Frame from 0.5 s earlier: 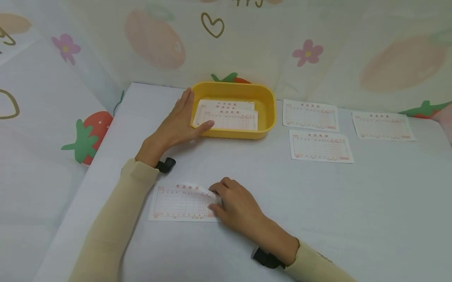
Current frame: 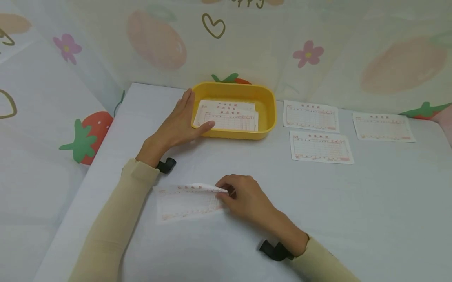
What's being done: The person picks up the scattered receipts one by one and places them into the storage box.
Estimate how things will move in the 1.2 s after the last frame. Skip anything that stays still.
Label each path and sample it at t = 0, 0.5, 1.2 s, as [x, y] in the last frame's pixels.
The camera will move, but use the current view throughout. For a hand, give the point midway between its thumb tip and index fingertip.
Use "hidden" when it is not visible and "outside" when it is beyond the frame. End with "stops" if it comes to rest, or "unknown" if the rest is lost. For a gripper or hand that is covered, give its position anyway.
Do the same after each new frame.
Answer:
white receipt with red print: [191, 202] [208, 184] [243, 146]
right hand: [215, 190] [233, 176] [267, 139]

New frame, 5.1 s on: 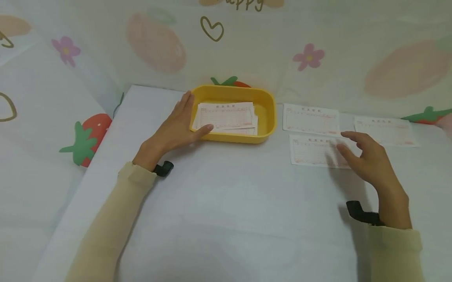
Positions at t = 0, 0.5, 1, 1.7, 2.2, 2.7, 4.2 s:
right hand: [329, 141] [325, 146] [324, 153] [323, 153] [323, 153] [323, 153] [325, 150]

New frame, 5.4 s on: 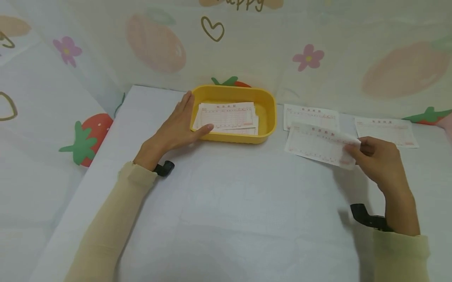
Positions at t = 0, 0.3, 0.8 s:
white receipt with red print: [322, 145] [323, 144] [300, 119]
right hand: [336, 146] [338, 144] [318, 120]

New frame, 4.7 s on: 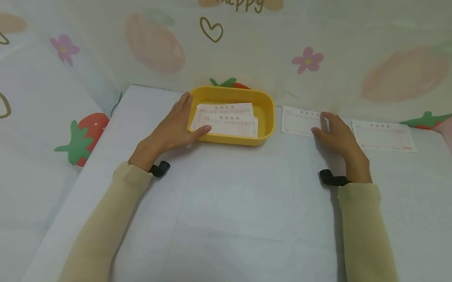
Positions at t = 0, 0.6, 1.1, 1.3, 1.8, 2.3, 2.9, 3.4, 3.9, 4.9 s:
white receipt with red print: [307, 122] [308, 122] [312, 123] [315, 119] [318, 109] [296, 100] [259, 111] [225, 117] [224, 123] [223, 125]
right hand: [309, 122] [316, 123] [323, 121] [325, 117] [332, 107] [313, 106] [281, 111] [249, 112] [240, 114] [311, 120]

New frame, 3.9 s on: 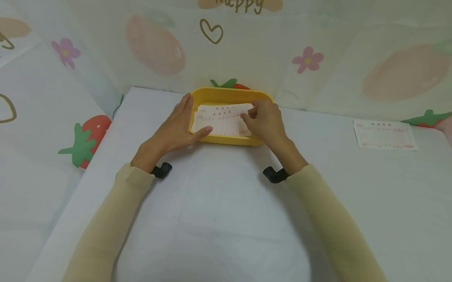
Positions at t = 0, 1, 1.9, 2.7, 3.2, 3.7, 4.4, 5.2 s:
white receipt with red print: [386, 135] [386, 135] [386, 135] [383, 136] [383, 135] [379, 142] [352, 145] [278, 114]
right hand: [241, 115] [311, 119] [386, 131] [384, 130] [393, 135] [386, 143] [360, 145] [294, 118]

